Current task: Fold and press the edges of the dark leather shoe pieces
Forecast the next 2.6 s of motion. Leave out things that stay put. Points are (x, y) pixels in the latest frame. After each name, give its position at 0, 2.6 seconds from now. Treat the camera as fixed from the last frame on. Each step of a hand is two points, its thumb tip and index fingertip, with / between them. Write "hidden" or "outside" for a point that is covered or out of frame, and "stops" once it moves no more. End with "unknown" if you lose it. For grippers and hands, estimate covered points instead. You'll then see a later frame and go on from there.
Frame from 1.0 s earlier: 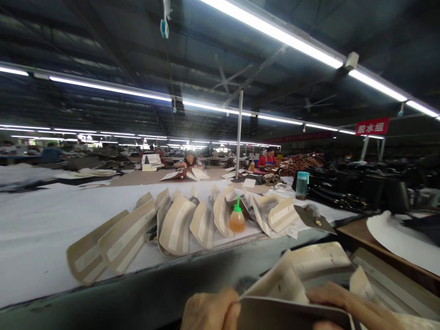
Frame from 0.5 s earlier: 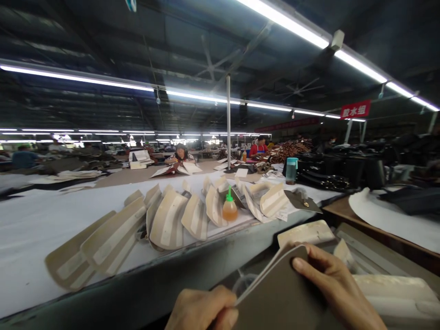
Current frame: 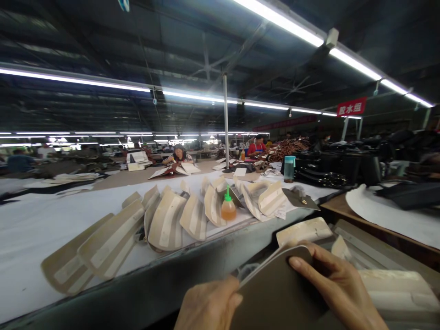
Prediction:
dark leather piece with beige backing: (278, 295) (287, 308)
right hand: (289, 257)/(301, 272) (292, 272)/(302, 290)

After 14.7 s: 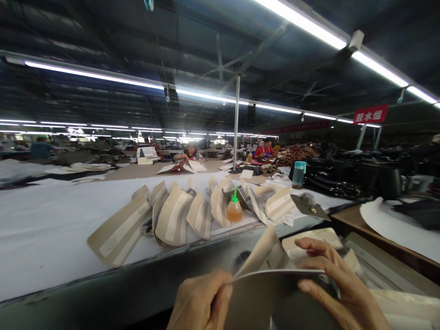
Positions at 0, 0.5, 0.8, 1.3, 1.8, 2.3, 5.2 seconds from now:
dark leather piece: (275, 301) (288, 308) (287, 307) (291, 305) (289, 309) (289, 315) (284, 308)
long beige curved panel: (265, 255) (293, 258) (296, 256) (299, 254) (305, 259) (291, 266) hidden
right hand: (298, 273)/(299, 267) (306, 264)/(305, 272) (303, 263)/(304, 272) (305, 269)/(308, 279) (308, 274)/(310, 285) (295, 283)/(307, 303) (318, 273)/(321, 296)

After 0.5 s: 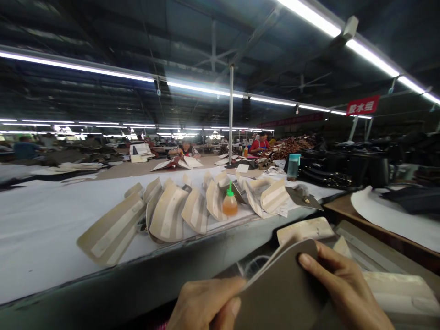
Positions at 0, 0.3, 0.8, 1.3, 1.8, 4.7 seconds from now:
long beige curved panel: (285, 247) (288, 246) (291, 243) (296, 248) (283, 256) hidden
right hand: (297, 253)/(297, 261) (295, 253)/(295, 261) (296, 258)/(299, 267) (300, 263)/(301, 273) (286, 272)/(298, 290) (309, 261)/(311, 282)

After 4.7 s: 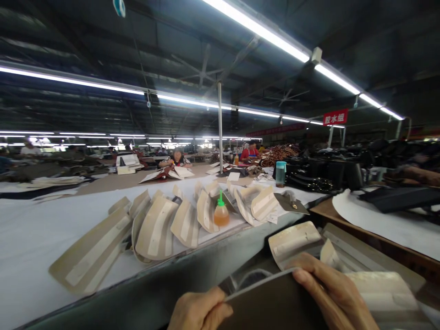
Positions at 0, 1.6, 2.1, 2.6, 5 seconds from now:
dark leather piece: (272, 305) (238, 281) (284, 312) (284, 312) hidden
long beige curved panel: (93, 252) (93, 252) (93, 252) (93, 252) (225, 279)
right hand: (291, 267)/(294, 288) (277, 305)/(278, 300) unknown

